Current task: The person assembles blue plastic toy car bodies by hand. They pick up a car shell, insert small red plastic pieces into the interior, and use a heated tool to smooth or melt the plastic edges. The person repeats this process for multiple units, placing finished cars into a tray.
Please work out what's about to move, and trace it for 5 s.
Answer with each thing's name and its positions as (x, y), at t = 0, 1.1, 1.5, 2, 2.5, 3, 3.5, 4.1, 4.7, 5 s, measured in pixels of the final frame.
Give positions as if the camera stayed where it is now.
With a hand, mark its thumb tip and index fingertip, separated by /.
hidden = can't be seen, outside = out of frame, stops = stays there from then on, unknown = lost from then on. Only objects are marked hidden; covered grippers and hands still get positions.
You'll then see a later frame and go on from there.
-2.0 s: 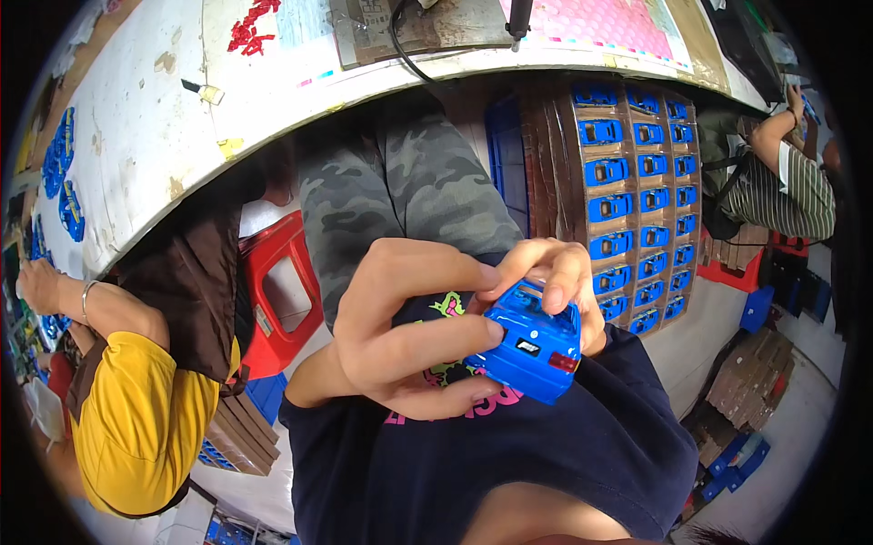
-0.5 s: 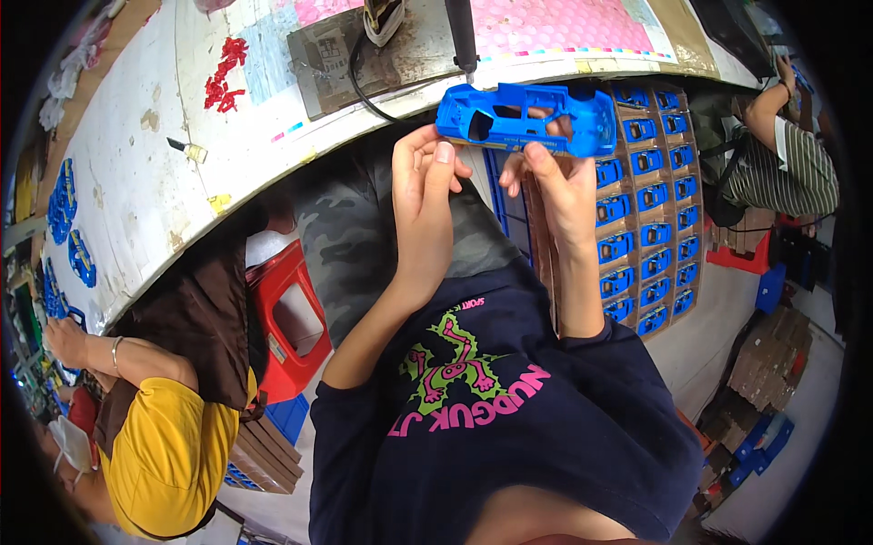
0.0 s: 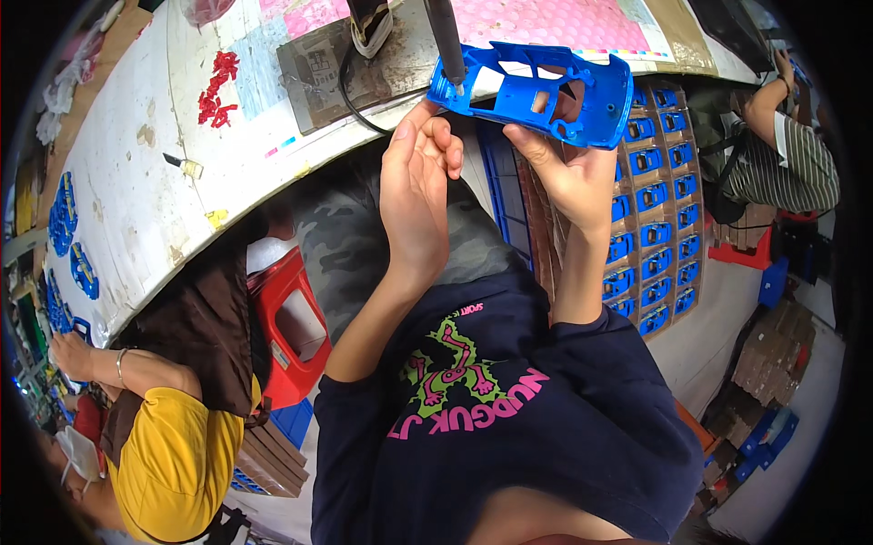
blue toy car shell: (529, 93) (546, 112) (545, 113) (545, 113) (547, 115) (533, 135) (419, 268) (117, 196) (123, 212) (123, 212)
blue toy car shell: hidden hidden (678, 16) (678, 16) (678, 16) (678, 16) (678, 16) outside outside (666, 10)
right hand: (505, 128)/(522, 102) (512, 152)/(543, 69) (508, 142)/(543, 88) (508, 141)/(544, 96) (510, 153)/(549, 77) (505, 171)/(548, 115) (526, 255)/(527, 221) (663, 2)/(674, 9) (680, 5)/(676, 21) (693, 11)/(686, 23)

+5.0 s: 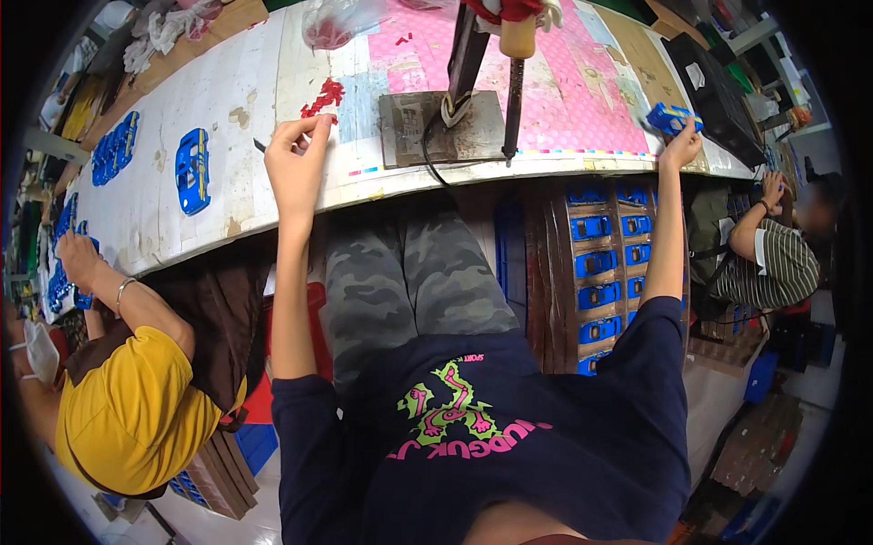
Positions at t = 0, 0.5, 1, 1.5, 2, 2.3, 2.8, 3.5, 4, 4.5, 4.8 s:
blue toy car shell: (672, 120) (662, 264) (535, 296) (542, 298) (545, 298) (545, 298) (538, 302) (549, 285) (549, 296) (527, 279) (535, 233)
small red plastic piece: (331, 120) (372, 193) (510, 304) (506, 309) (503, 314) (501, 318) (507, 331) (515, 350) hidden hidden hidden
left hand: (328, 122)/(328, 123) (356, 189)/(381, 195) (499, 301)/(507, 295) (499, 311)/(506, 304) (492, 323)/(497, 305) (480, 330)/(488, 302) (495, 367)/(507, 336) (498, 371)/(519, 314) (485, 360)/(517, 338) (481, 274)/(473, 257) (474, 242)/(473, 234)
right hand: (696, 119)/(690, 131) (696, 264)/(669, 233) (544, 381)/(528, 302) (533, 387)/(533, 310) (523, 382)/(531, 317) (521, 376)/(533, 317) (528, 405)/(516, 346) (554, 392)/(523, 327) (565, 380)/(516, 321) (567, 266)/(509, 262) (556, 264)/(540, 222)

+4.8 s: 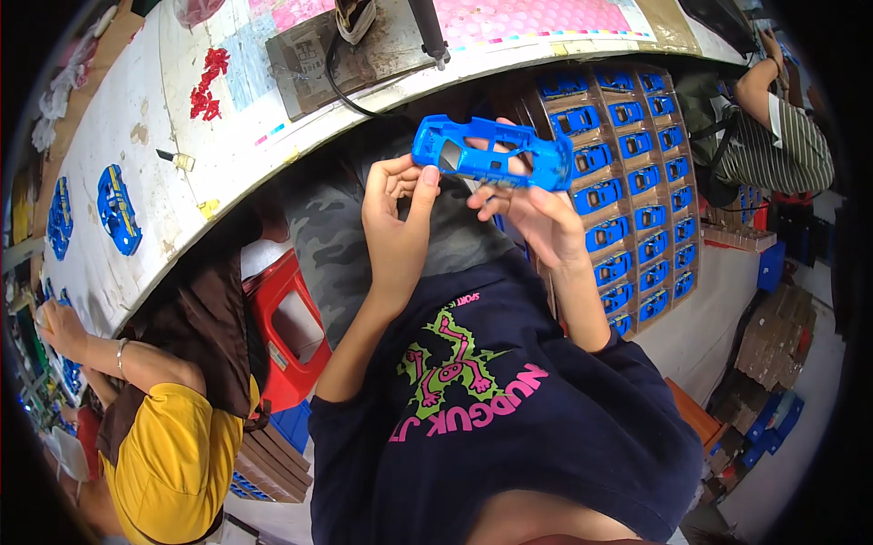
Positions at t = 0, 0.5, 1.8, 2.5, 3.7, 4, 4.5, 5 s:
blue toy car shell: (492, 153) (510, 79) (524, 87) (525, 87) (530, 87) (513, 89) (450, 247) (141, 175)
blue toy car shell: hidden hidden (757, 26) (757, 26) (757, 26) (757, 26) (757, 26) outside
left hand: (427, 172)/(424, 161) (412, 126)/(430, 98) (376, 111)/(431, 70) (377, 113)/(431, 69) (380, 110)/(435, 68) (402, 117)/(441, 89) (444, 263)/(433, 221) (135, 179)/(139, 172)
right hand: (537, 180)/(505, 127) (501, 106)/(507, 78) (480, 117)/(513, 79) (482, 121)/(520, 85) (485, 118)/(523, 69) (480, 121)/(519, 58) (485, 273)/(494, 220) outside

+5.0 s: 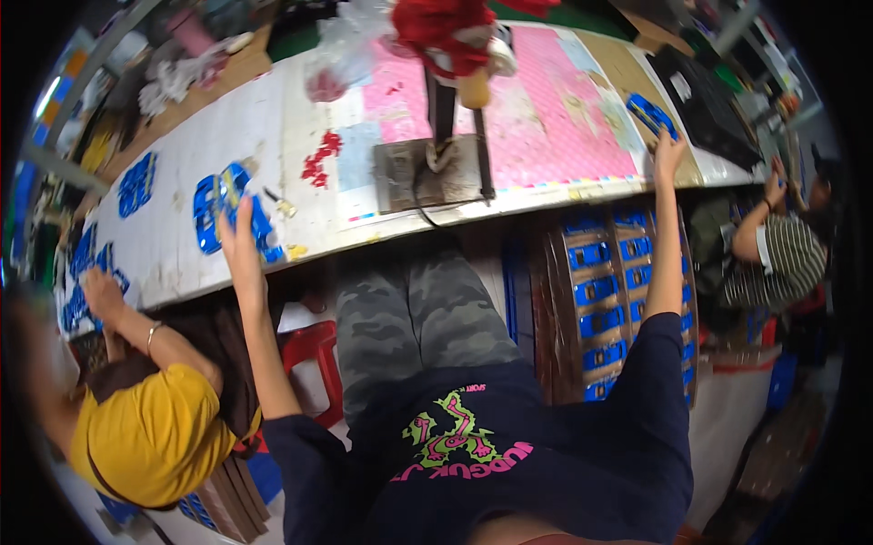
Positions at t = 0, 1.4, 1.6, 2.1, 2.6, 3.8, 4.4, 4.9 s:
blue toy car shell: (243, 207) (211, 208) stops
blue toy car shell: (652, 116) (652, 119) (660, 129) (635, 266) (522, 343) (510, 369) (511, 374) (518, 383)
small red plastic piece: hidden hidden hidden hidden (480, 333) (493, 368) (491, 372) hidden
left hand: (240, 207)/(237, 203) (307, 179)/(306, 174) (309, 178)/(306, 173) (306, 168)/(302, 164) (463, 328)/(467, 321) (482, 368)/(479, 358) (483, 374)/(481, 354) (494, 383)/(502, 358)
right hand: (659, 129)/(668, 127) (674, 128)/(666, 132) (683, 140)/(672, 139) (671, 247)/(646, 243) (543, 399)/(529, 339) (520, 417)/(518, 361) (516, 421)/(516, 360) (528, 423)/(517, 365)

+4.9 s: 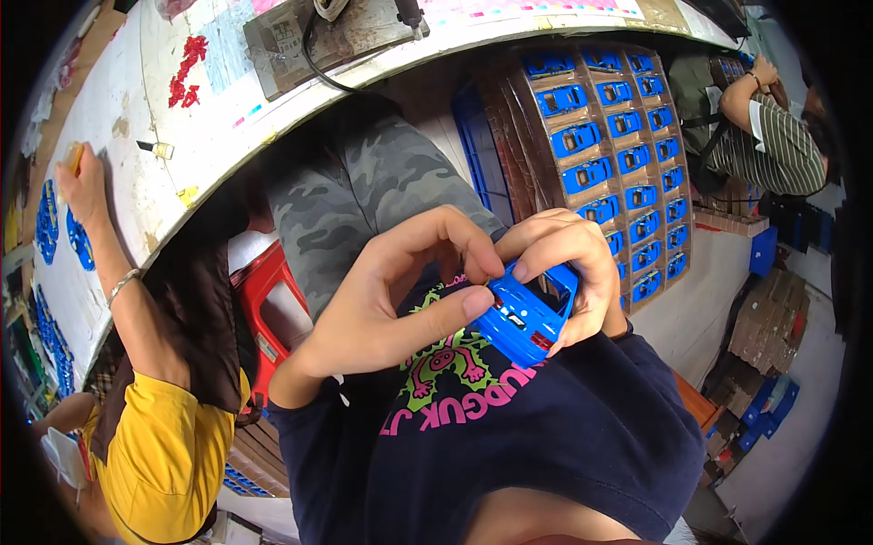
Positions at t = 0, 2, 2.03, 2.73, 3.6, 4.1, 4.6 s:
blue toy car shell: (525, 313) (488, 48) (489, 46) (502, 52) (509, 48) (511, 47) (507, 56)
left hand: (486, 315)/(493, 271) (378, 86)/(405, 74) (373, 82)/(405, 69) (345, 67)/(411, 45) unknown
right hand: (539, 353)/(516, 274) (484, 91)/(522, 26) (483, 90)/(522, 24) (477, 89)/outside stops

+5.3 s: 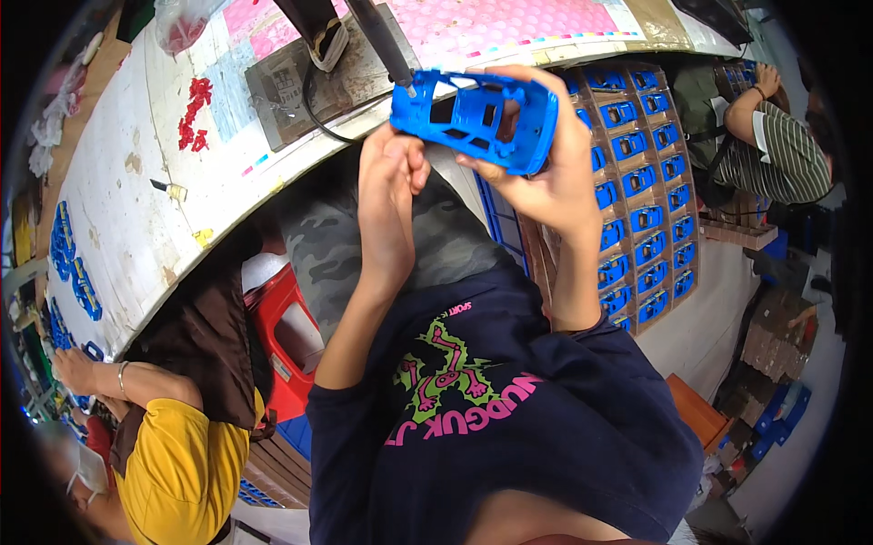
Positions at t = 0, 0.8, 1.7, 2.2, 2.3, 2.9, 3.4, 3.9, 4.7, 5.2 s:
blue toy car shell: (475, 119) (378, 273) (111, 230) stops
left hand: (389, 142)/(424, 123) (362, 284)/(355, 247) (187, 108)/(173, 97) (217, 59)/(212, 57) (216, 59)/(212, 57) (213, 58)/(210, 54) (209, 57)/(210, 52) (203, 60)/(207, 51) (203, 57)/(205, 41) (201, 53)/(206, 37)
right hand: (464, 160)/(503, 72) (396, 295)/(409, 248) (398, 220)/(418, 170) (347, 166)/(361, 126) (347, 159)/(357, 123) (361, 168)/(374, 132) (352, 172)/(371, 135) (360, 170)/(373, 142) (355, 166)/(370, 142) (353, 168)/(371, 135)

